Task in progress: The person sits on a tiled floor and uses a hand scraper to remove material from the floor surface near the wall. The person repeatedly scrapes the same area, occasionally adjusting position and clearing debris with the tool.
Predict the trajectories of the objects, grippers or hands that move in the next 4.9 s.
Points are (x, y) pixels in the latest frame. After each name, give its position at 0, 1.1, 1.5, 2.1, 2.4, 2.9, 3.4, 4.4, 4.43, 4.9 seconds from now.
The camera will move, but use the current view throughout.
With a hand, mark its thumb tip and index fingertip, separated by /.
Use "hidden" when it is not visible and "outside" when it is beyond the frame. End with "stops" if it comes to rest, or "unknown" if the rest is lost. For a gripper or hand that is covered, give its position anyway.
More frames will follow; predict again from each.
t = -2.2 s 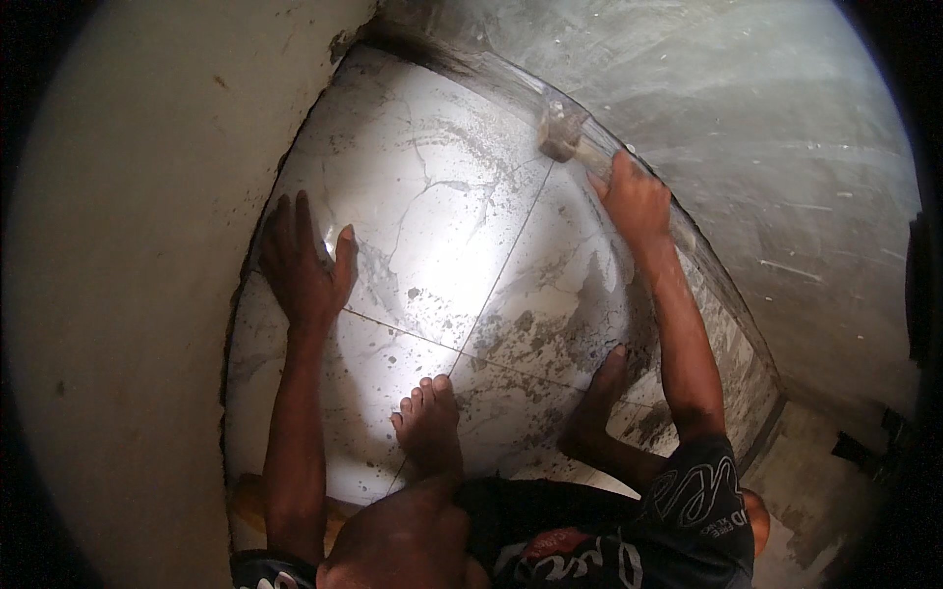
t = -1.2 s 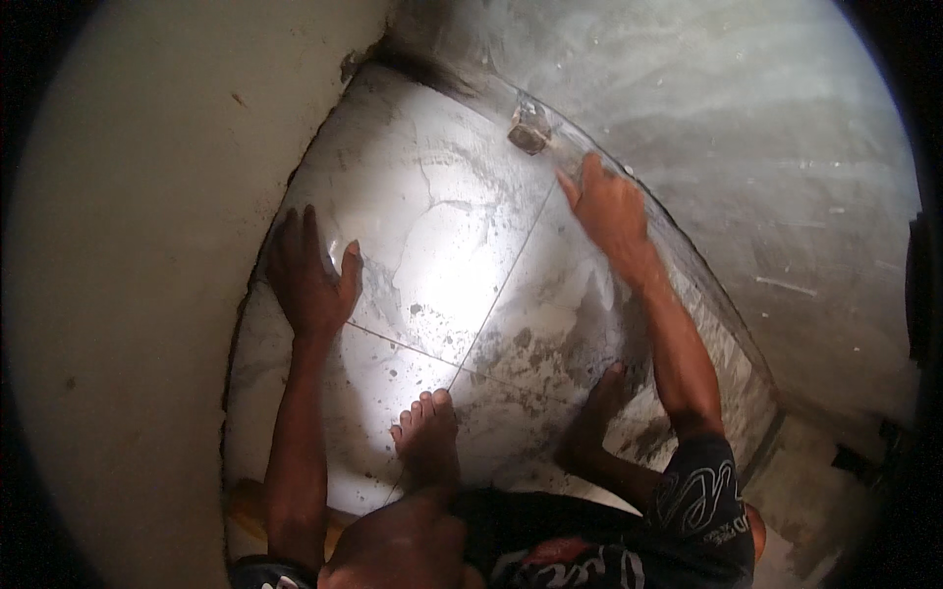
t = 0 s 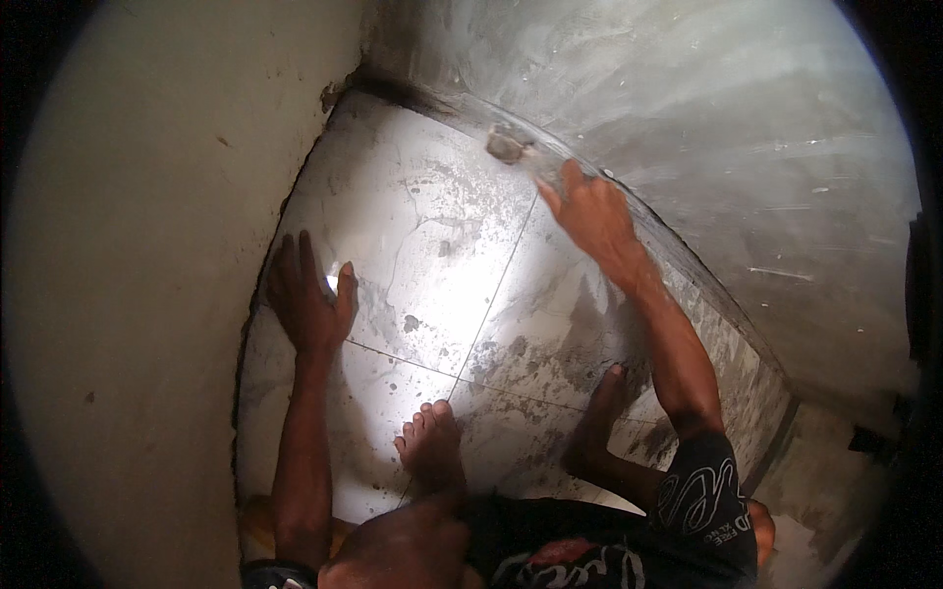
hatchet with wooden handle: (533, 158) (555, 162) (549, 162) (488, 182) (428, 233) (409, 262) (469, 170) (469, 198) (457, 220) (477, 230)
right hand: (535, 190)/(567, 179) (552, 202)/(578, 189) (553, 189)/(580, 180) (495, 203)/(517, 191) (459, 227)/(486, 212) (452, 211)/(478, 194) (481, 186)/(499, 180) (496, 202)/(527, 193) (488, 214)/(519, 202) (513, 211)/(533, 200)

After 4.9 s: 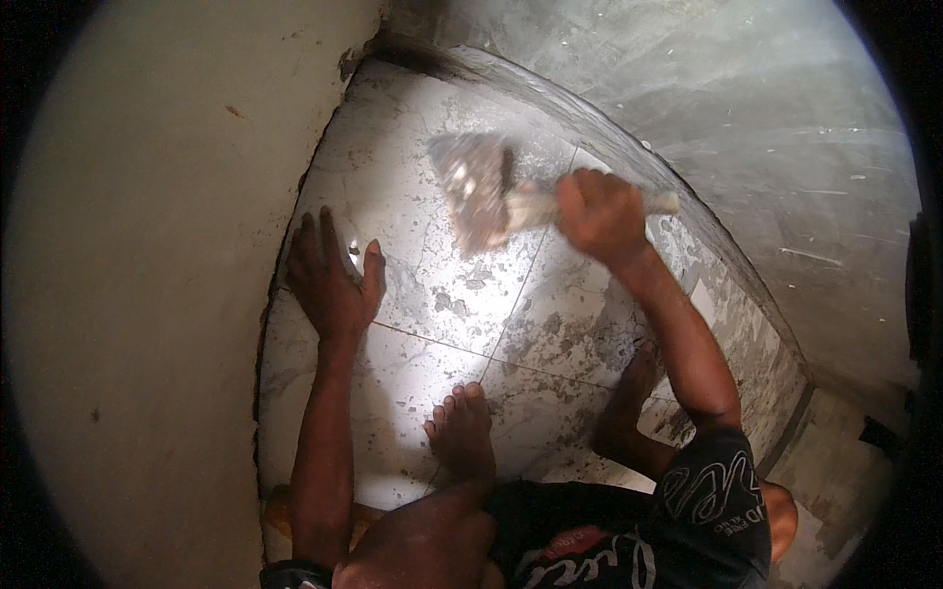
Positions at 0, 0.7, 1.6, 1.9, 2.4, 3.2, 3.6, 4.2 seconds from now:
hatchet with wooden handle: (516, 205) (552, 198) (619, 155) (620, 146) (605, 160) (602, 145) (596, 137) (587, 141)
right hand: (553, 186)/(574, 175) (571, 189)/(598, 179) (619, 185)/(645, 179) (616, 181)/(639, 178) (602, 185)/(626, 172) (596, 165)/(622, 163) (591, 159)/(614, 157) (598, 167)/(624, 163)

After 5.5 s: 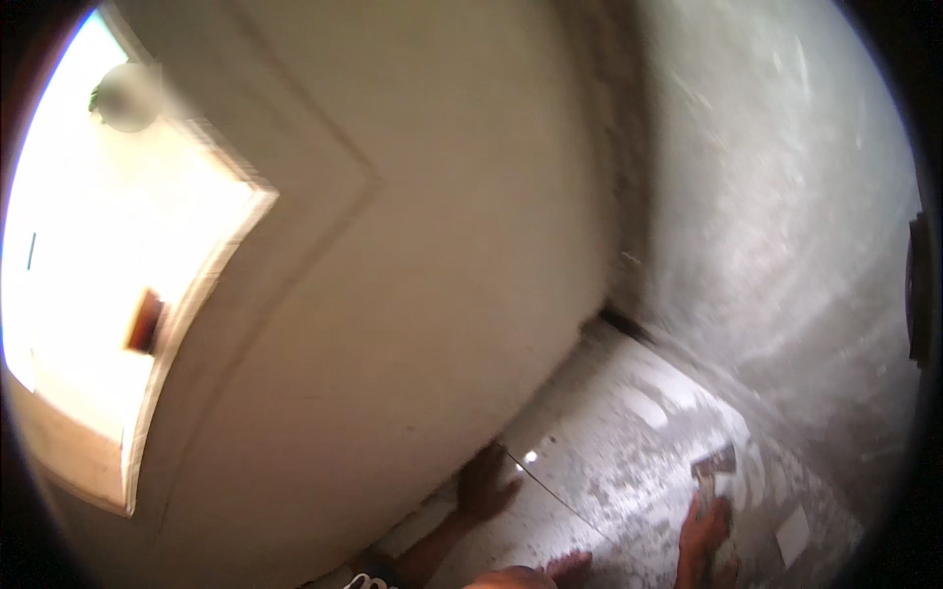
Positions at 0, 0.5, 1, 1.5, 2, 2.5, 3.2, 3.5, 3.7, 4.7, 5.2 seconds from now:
hatchet with wooden handle: (709, 476) (710, 474) (712, 472) (709, 477) (604, 413) (581, 357) (601, 352) (605, 349) (602, 342) (633, 382) (631, 385)
right hand: (698, 500)/(721, 499) (695, 496)/(715, 497) (696, 494)/(717, 494) (698, 496)/(720, 495) (609, 425)/(597, 446) (572, 367)/(555, 384) (588, 359)/(566, 375) (591, 349)/(567, 367) (590, 347)/(572, 371) (634, 402)/(659, 401) (627, 400)/(654, 389)

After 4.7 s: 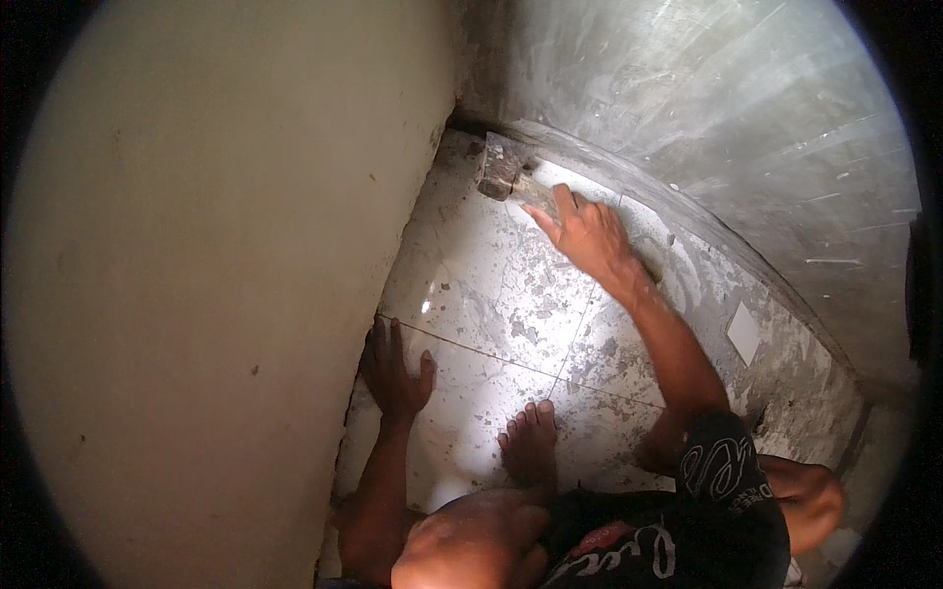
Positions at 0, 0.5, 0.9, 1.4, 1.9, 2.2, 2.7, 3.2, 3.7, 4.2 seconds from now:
hatchet with wooden handle: (523, 187) (519, 191) (519, 173) (516, 147) (490, 156) (490, 202) (477, 197) (473, 191) (498, 137) (484, 219)
right hand: (533, 210)/(561, 204) (520, 210)/(550, 191) (519, 194)/(550, 178) (515, 176)/(547, 169) (496, 183)/(529, 173) (502, 225)/(531, 200) (484, 212)/(513, 190) (484, 188)/(514, 176) (492, 158)/(526, 162) (503, 220)/(540, 197)

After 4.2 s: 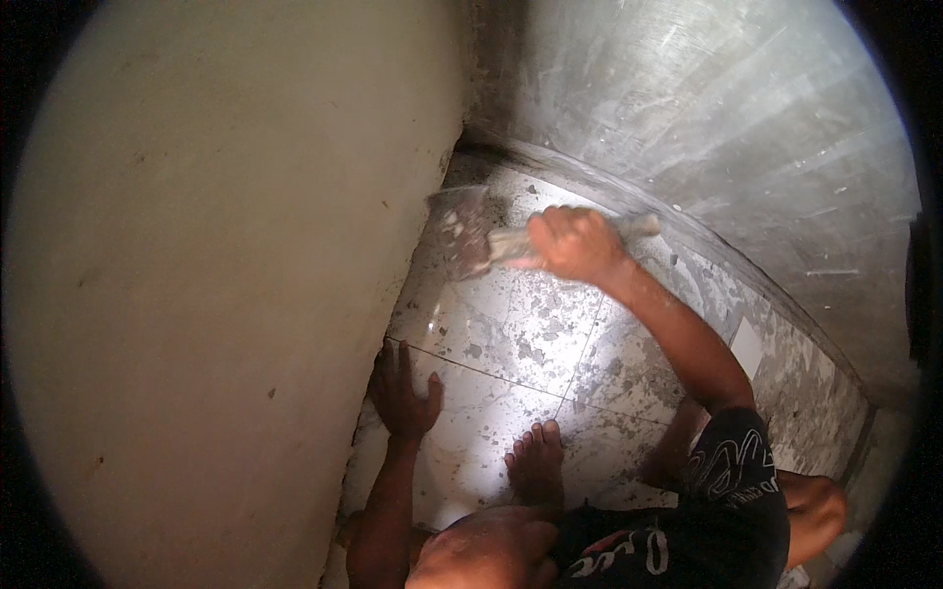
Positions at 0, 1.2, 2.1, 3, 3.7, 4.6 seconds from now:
hatchet with wooden handle: (495, 241) (501, 277) (482, 245) (545, 219) (531, 258) (506, 257)
right hand: (513, 243)/(550, 220) (526, 259)/(558, 237) (503, 226)/(537, 211) (546, 232)/(580, 215) (551, 257)/(581, 239) (522, 273)/(550, 242)

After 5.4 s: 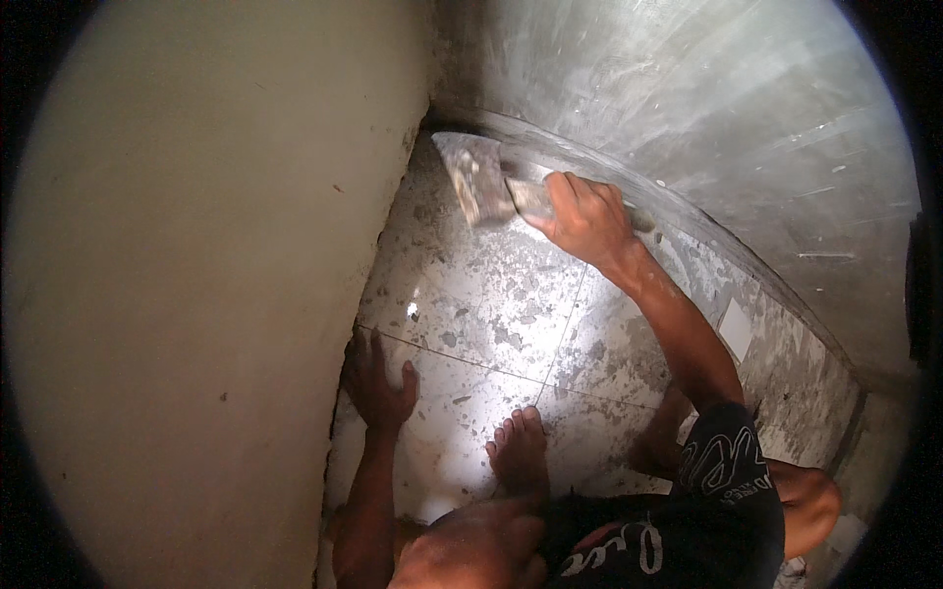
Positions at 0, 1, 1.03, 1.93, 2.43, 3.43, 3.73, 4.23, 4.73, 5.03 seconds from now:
hatchet with wooden handle: (513, 194) (534, 162) (527, 170) (501, 167) (483, 168) (465, 215) (471, 159) (461, 187) (482, 192) (466, 176)
right hand: (519, 214)/(554, 195) (539, 201)/(567, 188) (532, 202)/(561, 189) (512, 201)/(544, 185) (495, 194)/(526, 178) (479, 210)/(509, 188) (483, 194)/(513, 177) (482, 196)/(504, 171) (498, 189)/(523, 168) (486, 195)/(513, 177)

